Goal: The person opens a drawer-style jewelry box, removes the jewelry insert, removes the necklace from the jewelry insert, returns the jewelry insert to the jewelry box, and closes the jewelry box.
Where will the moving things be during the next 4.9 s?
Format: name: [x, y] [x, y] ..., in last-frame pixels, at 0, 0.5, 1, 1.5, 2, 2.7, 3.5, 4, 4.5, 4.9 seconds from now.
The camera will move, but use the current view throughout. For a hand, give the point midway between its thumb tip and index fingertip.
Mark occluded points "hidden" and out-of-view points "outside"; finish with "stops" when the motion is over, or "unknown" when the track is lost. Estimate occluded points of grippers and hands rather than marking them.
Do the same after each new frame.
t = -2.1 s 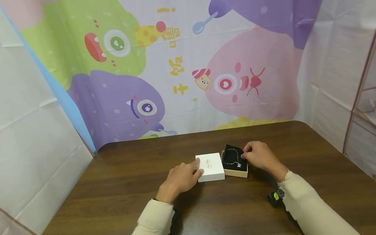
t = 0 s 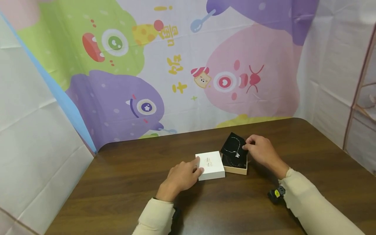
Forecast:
black foam jewelry insert: [234, 148] [234, 146] [233, 144] [233, 142] [233, 139] [234, 135] [233, 134] [231, 133] stops
silver necklace with butterfly pendant: [235, 149] [234, 147] [233, 146] [233, 148] [231, 144] [232, 140] [233, 138] stops
right hand: [241, 144] [240, 143] [240, 142] [239, 141] [238, 140] [237, 138] [236, 137] stops

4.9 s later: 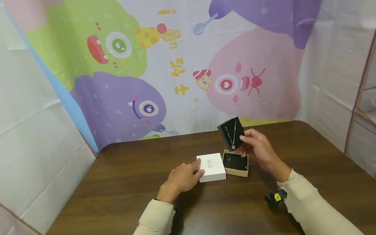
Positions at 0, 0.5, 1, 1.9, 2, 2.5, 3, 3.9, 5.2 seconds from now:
black foam jewelry insert: [231, 134] [229, 135] [228, 134] [225, 135] [225, 135] [223, 136] [222, 136] [220, 138] [217, 140]
silver necklace with butterfly pendant: [232, 138] [230, 140] [230, 139] [226, 140] [226, 140] [224, 141] [223, 141] [221, 144] [219, 146]
left hand: [200, 163] [200, 165] [199, 165] [196, 158] [198, 159] [208, 161] [210, 162] [212, 166] [212, 168]
right hand: [236, 137] [234, 137] [234, 136] [231, 138] [231, 138] [229, 138] [229, 138] [226, 140] [224, 141]

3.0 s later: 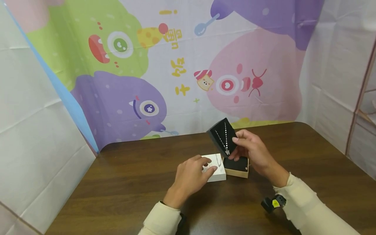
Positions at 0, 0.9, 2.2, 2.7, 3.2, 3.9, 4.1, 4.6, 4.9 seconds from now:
black foam jewelry insert: [223, 136] [220, 139] [218, 141] [216, 142] [214, 144] [213, 147] [212, 150] [210, 154] [209, 156]
silver necklace with butterfly pendant: [224, 142] [221, 144] [220, 146] [218, 147] [216, 148] [214, 153] [214, 156] [212, 160] [212, 162]
left hand: [210, 163] [212, 166] [212, 169] [209, 165] [209, 159] [206, 152] [207, 153] [203, 148] [204, 155]
right hand: [229, 139] [226, 141] [225, 141] [224, 142] [222, 144] [220, 147] [220, 149] [218, 151] [218, 153]

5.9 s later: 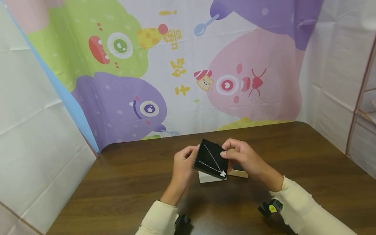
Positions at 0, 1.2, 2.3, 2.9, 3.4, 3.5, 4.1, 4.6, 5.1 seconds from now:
silver necklace with butterfly pendant: [213, 164] [214, 167] [213, 168] [212, 166] [210, 166] [209, 166] [207, 164] [205, 161] [205, 161]
left hand: [199, 148] [197, 147] [195, 147] [195, 146] [193, 146] [192, 146] [187, 144] [184, 143] [184, 143]

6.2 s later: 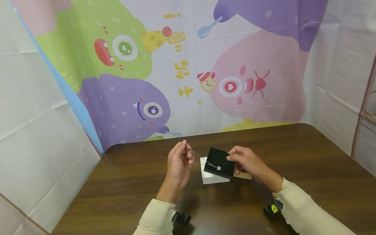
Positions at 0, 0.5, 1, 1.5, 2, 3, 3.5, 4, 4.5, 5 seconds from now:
silver necklace with butterfly pendant: [204, 163] [203, 162] [198, 161] [196, 158] [193, 160] [177, 161] [178, 164] [179, 168] [180, 171] [183, 173]
left hand: [185, 143] [184, 142] [180, 141] [177, 140] [175, 140] [172, 139] [176, 141] [178, 144] [178, 147] [178, 149]

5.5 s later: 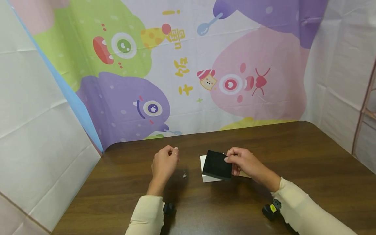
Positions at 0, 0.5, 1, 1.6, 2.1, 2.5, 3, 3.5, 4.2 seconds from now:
left hand: [176, 150] [176, 151] [176, 155] [177, 161] [178, 161] [178, 161] [178, 161] [182, 160] [190, 162]

